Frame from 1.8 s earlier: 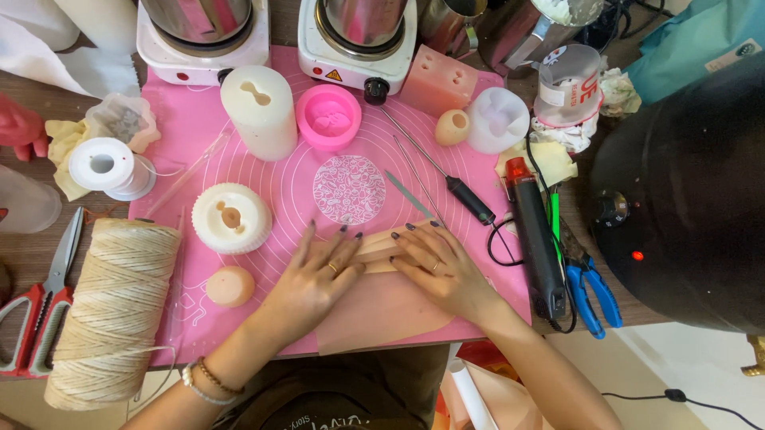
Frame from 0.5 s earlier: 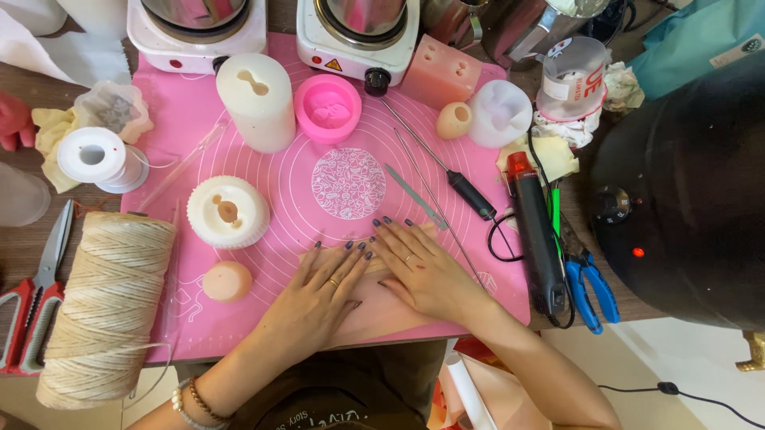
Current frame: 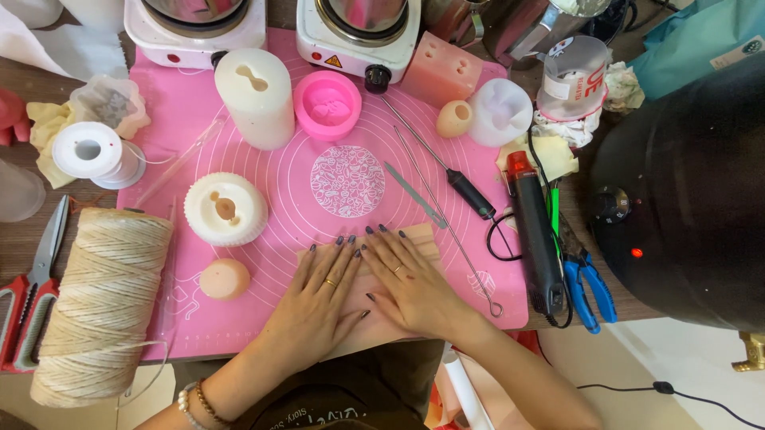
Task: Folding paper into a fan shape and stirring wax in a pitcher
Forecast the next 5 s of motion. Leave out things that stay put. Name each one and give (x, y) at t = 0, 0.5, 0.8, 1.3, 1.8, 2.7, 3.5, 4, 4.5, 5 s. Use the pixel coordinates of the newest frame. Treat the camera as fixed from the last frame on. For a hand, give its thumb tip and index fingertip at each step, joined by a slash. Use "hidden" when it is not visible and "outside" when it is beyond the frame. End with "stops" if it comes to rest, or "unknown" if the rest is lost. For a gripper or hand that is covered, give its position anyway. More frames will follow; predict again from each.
peach pleated paper sheet: (372, 293) (372, 294) (372, 292) (375, 289) (374, 283) stops
left hand: (365, 312)/(359, 256) (357, 308)/(360, 246) (360, 294)/(359, 246) (349, 286)/(370, 256) (347, 269)/(365, 248) (338, 275)/(365, 246) (338, 276)/(365, 246) (334, 282)/(362, 250) (337, 295)/(357, 252) (342, 302)/(360, 254)
right hand: (370, 294)/(362, 249) (366, 296)/(364, 246) (367, 294)/(365, 245) (402, 270)/(378, 247) (404, 262)/(382, 251) (403, 266)/(380, 251) (413, 266)/(395, 254) (413, 269)/(395, 257) (409, 268)/(393, 258) (371, 274)/(358, 235)

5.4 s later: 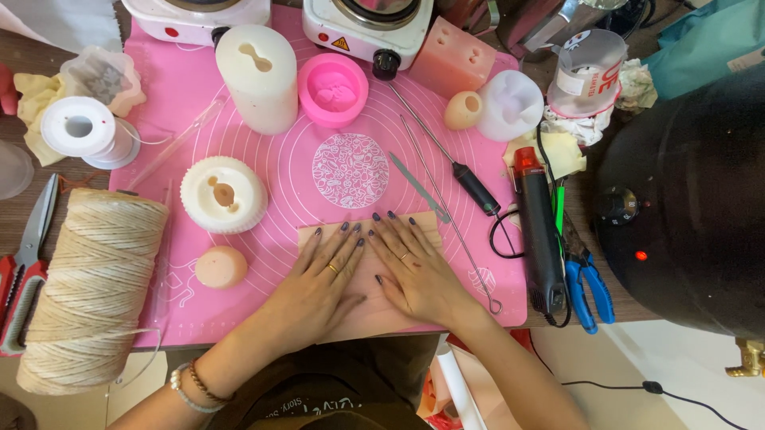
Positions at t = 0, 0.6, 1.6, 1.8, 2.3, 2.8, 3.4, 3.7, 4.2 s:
left hand: (356, 298)/(362, 244) (374, 298)/(366, 251) (362, 248)/(360, 205) (360, 252)/(359, 209) (371, 274)/(361, 222) (368, 285)/(360, 228) (374, 281)/(359, 227) (370, 282)/(359, 230) (366, 284)/(361, 231)
right hand: (377, 278)/(368, 236) (378, 276)/(367, 236) (375, 280)/(367, 235) (376, 278)/(366, 235) (381, 272)/(365, 234) (363, 277)/(361, 229) (381, 267)/(396, 222) (369, 266)/(386, 224) (363, 273)/(372, 231)

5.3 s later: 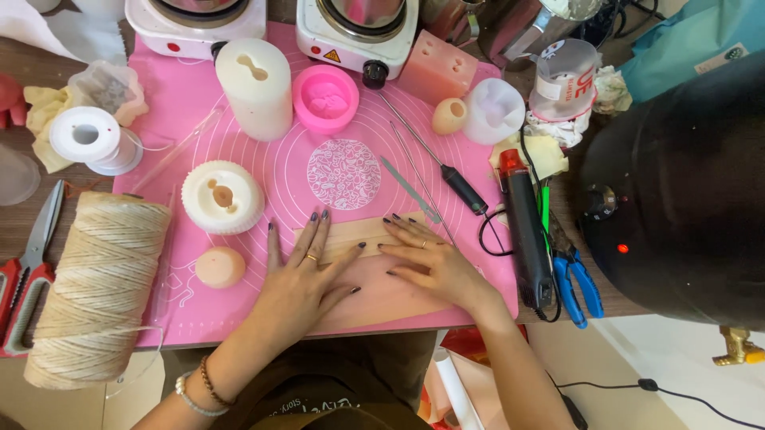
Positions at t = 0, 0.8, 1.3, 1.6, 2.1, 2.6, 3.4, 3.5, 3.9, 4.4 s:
right hand: (393, 269)/(380, 252) (395, 272)/(388, 258) (440, 273)/(448, 239) (447, 272)/(453, 240) (431, 271)/(441, 240) (425, 266)/(434, 237) (415, 261)/(415, 245) (410, 262)/(413, 249) (386, 277)/(386, 254) (427, 271)/(430, 248)

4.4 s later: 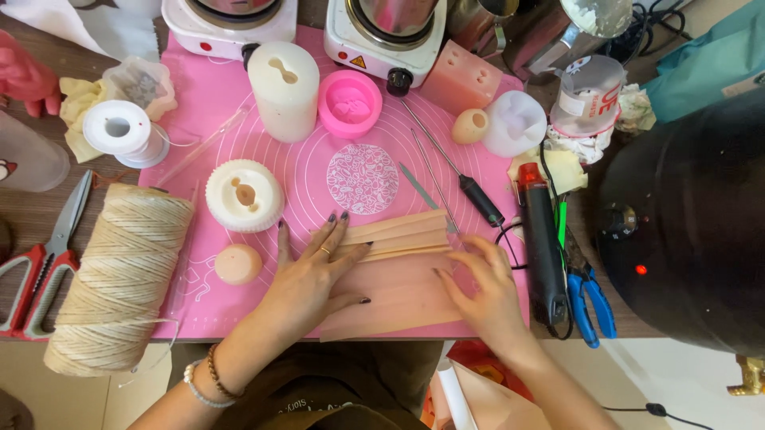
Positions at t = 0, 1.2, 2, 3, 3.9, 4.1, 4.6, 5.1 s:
left hand: (358, 299)/(367, 250) (353, 296)/(368, 250) (355, 284)/(364, 251) (355, 283)/(366, 250) (349, 268)/(367, 250) (344, 268)/(371, 244) (345, 298)/(370, 261) (346, 309)/(374, 274)
right hand: (437, 278)/(442, 255) (428, 278)/(427, 255) (414, 271)/(414, 266) (426, 275)/(428, 263) (396, 262)/(398, 261) (403, 272)/(399, 269) (438, 277)/(412, 271) (406, 283)/(386, 257)

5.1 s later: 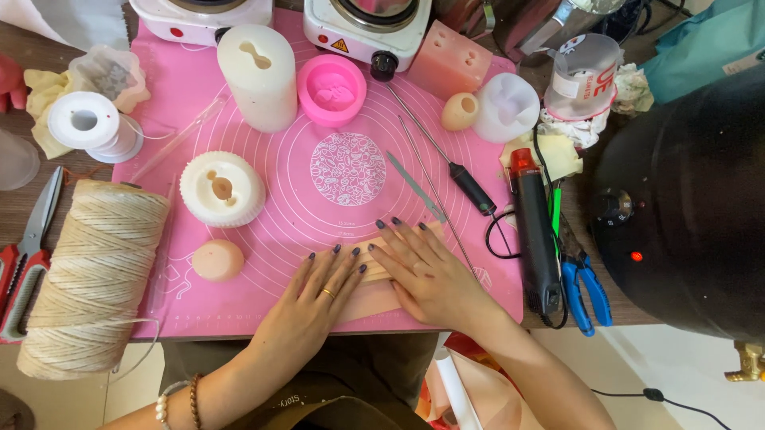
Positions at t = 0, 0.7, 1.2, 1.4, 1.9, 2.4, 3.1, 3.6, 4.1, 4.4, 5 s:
peach pleated paper sheet: (381, 277) (376, 275) (372, 262) (372, 265) (377, 274) (375, 270) (377, 268) (382, 259) (378, 248) stops
left hand: (335, 305)/(363, 269) (324, 300)/(361, 267) (334, 260)/(360, 245) (349, 267)/(363, 256) (341, 295)/(357, 280) (337, 309)/(359, 277) (334, 303)/(358, 276) (350, 258)/(358, 252) (357, 256)/(358, 257) (350, 268)/(350, 275) (338, 284)/(350, 268)
right hand: (396, 278)/(374, 251) (391, 287)/(370, 258) (409, 252)/(380, 240) (407, 257)/(377, 242) (404, 272)/(379, 263) (394, 287)/(377, 260) (417, 274)/(390, 262) (418, 257)/(413, 248) (411, 260)/(412, 257) (414, 265)/(407, 263) (424, 268)/(410, 259)

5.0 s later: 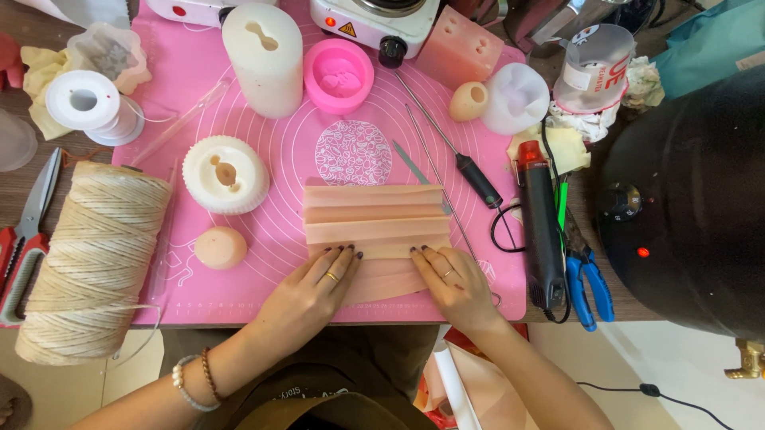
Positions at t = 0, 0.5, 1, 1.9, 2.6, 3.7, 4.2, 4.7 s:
peach pleated paper sheet: (378, 240) (375, 239) (375, 238) (369, 233) (367, 225) (382, 257) (383, 266) (380, 256)
left hand: (341, 278)/(353, 261) (339, 290)/(357, 262) (359, 294)/(367, 256) (375, 293)/(387, 259) (326, 260)/(304, 203) (317, 243)/(306, 207) (312, 247)/(307, 214) outside
right hand: (428, 263)/(414, 254) (427, 259)/(415, 249) (425, 261)/(414, 251) (396, 232)/(392, 220) (415, 239)/(422, 208) (445, 272)/(454, 254) (447, 275)/(444, 270) (454, 207)/(458, 211)

